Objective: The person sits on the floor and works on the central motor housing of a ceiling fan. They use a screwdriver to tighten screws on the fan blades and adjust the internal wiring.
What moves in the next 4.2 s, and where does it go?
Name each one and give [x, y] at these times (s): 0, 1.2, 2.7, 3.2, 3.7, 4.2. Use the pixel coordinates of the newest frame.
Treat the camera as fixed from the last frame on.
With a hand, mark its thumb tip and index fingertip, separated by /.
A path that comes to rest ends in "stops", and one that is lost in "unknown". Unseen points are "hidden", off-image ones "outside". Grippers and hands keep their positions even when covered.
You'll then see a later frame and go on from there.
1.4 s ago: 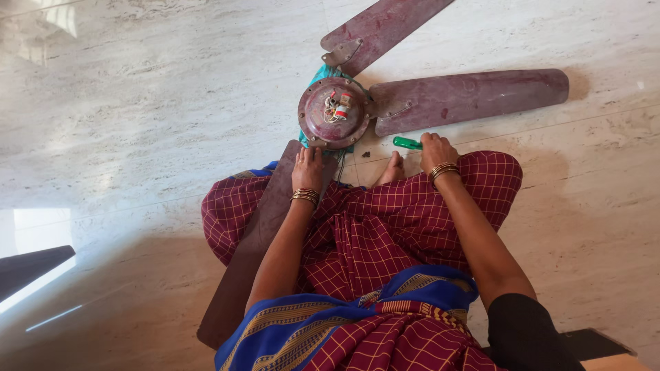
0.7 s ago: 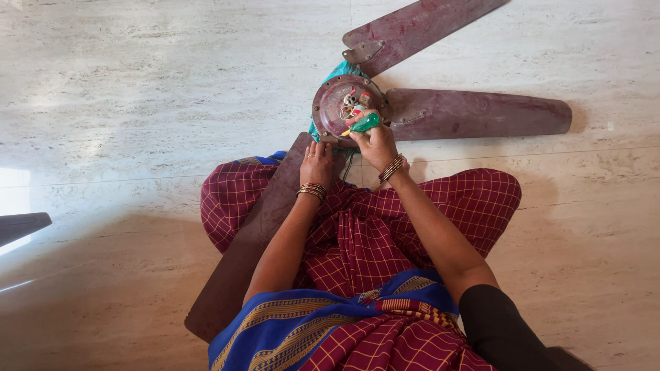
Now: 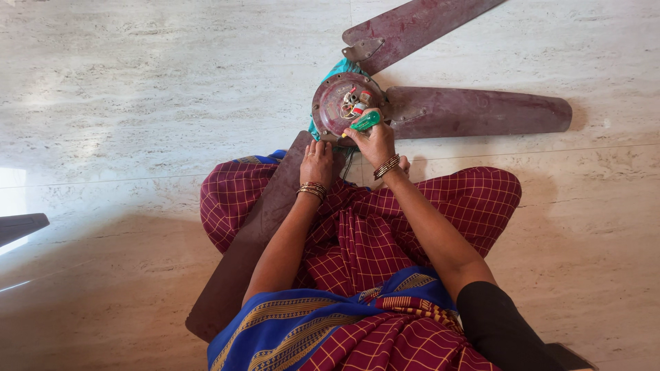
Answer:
left hand: [331, 157]/[328, 143] [335, 154]/[331, 138] [374, 93]/[371, 107] [373, 96]/[365, 111] [374, 99]/[360, 115] [371, 82]/[359, 103]
right hand: [346, 129]/[362, 117] [341, 131]/[356, 122] [337, 131]/[341, 121] [335, 131]/[342, 124] [335, 129]/[341, 119] [339, 118]/[343, 114]

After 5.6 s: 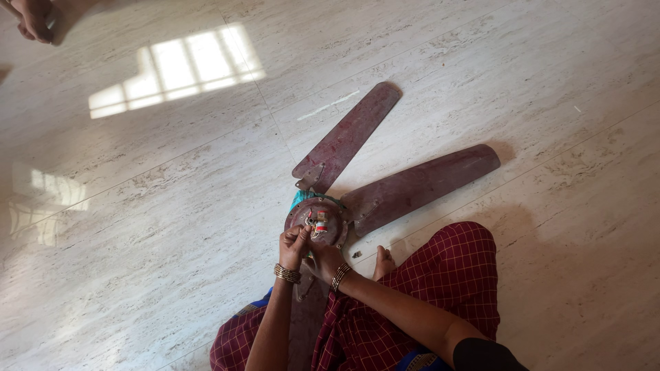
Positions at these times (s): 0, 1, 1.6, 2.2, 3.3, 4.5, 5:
left hand: [309, 228]/[303, 244] [308, 228]/[304, 244] [307, 230]/[308, 242] [299, 331]/[300, 332] [258, 348]/[257, 348] [289, 255]/[287, 253] [294, 247]/[291, 245]
right hand: [305, 259]/[307, 249] [304, 257]/[305, 248] [303, 261]/[306, 252] [320, 256]/[327, 241] [321, 242]/[326, 221] [319, 244]/[318, 234] [317, 253]/[304, 229]

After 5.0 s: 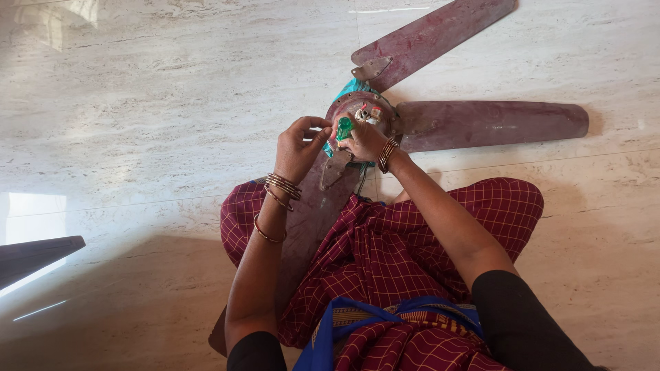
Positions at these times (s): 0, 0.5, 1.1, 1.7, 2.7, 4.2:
green-handled screwdriver: [343, 131] [337, 134] [330, 135] [328, 131] [326, 129] [321, 134]
left hand: [331, 131]/[326, 125] [339, 131]/[336, 116] [337, 134]/[340, 123] [331, 130]/[336, 118] [330, 128]/[332, 116] [328, 132]/[329, 118]
right hand: [339, 143]/[339, 111] [334, 150]/[338, 113] [330, 149]/[331, 133] [326, 145]/[331, 131] [325, 140]/[333, 126] [321, 145]/[329, 132]

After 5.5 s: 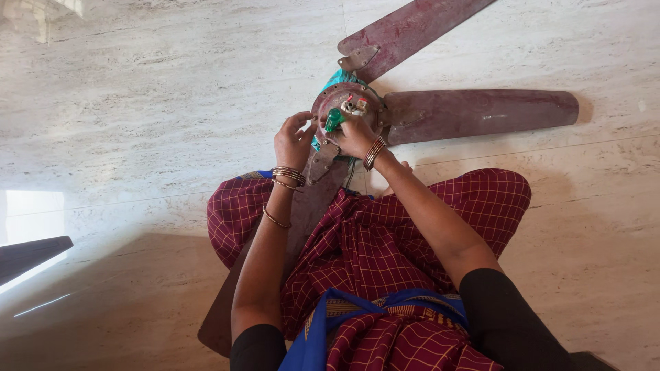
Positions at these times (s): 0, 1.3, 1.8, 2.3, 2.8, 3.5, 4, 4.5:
green-handled screwdriver: [333, 122] [321, 127] [321, 122] [370, 138] [408, 171] [438, 164] stops
left hand: [315, 127]/[311, 116] [331, 132]/[329, 115] [328, 128]/[326, 114] [314, 146]/[305, 127] [303, 170]/[301, 159] [298, 176]/[296, 166] [293, 184]/[291, 175] [268, 211]/[266, 201]
right hand: [326, 134]/[324, 121] [324, 145]/[326, 122] [323, 141]/[328, 125] [364, 151]/[370, 141] [419, 169]/[418, 166] [373, 171]/[374, 165] [399, 164]/[396, 161] [406, 149]/[402, 147]

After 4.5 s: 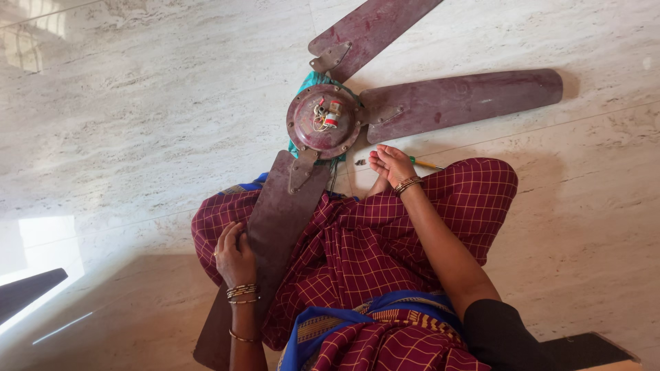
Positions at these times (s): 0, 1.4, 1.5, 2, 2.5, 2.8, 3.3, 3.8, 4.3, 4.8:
maroon ceiling fan motor with attached blades: [324, 121] [324, 121] [324, 121] [324, 121] [324, 138] [320, 137] [327, 135] stops
small dark screws: [360, 162] [360, 162] [350, 149] hidden hidden hidden hidden hidden hidden hidden
left hand: [244, 233]/[241, 224] [310, 161]/[308, 153] [310, 158]/[309, 150] [297, 134]/[296, 126] [339, 174]/[335, 172] [340, 177]/[337, 174] [335, 174]/[333, 176] [338, 168]/[333, 169] [336, 173]/[334, 171] [335, 172]/[334, 173]
right hand: [380, 151]/[377, 148] [363, 147]/[357, 144] [358, 146]/[351, 148] [354, 140]/[353, 147] [336, 164]/[345, 162] [336, 160]/[347, 160] [330, 156]/[341, 157] [365, 139]/[365, 140] [394, 142]/[405, 129] [408, 137]/[408, 139]

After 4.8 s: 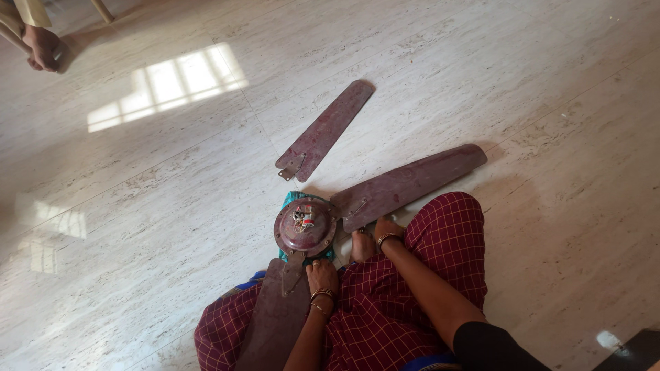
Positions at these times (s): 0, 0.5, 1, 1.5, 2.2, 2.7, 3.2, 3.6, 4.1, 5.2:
green-handled screwdriver: hidden [370, 228] [378, 236] [355, 291] [337, 268] stops
maroon fan blade with metal bracket: [327, 130] [327, 130] [327, 130] [327, 130] [327, 130] [327, 130] [322, 132] [324, 138] [255, 159] [241, 195]
left hand: [329, 270]/[329, 271] [328, 271]/[328, 273] [336, 284]/[336, 285] [325, 301]/[325, 296] [273, 258]/[289, 249] [264, 235]/[267, 231] [278, 192]/[280, 196] [288, 189]/[291, 193] [256, 215]/[262, 223] [280, 239]/[281, 242]
right hand: [381, 223]/[383, 226] [378, 230]/[381, 230] [387, 237]/[393, 235] [357, 279]/[361, 279] [286, 257]/[279, 256] [328, 191]/[327, 194] [327, 195]/[328, 198] [326, 179]/[329, 183] [299, 192]/[300, 193] [298, 202]/[295, 201]

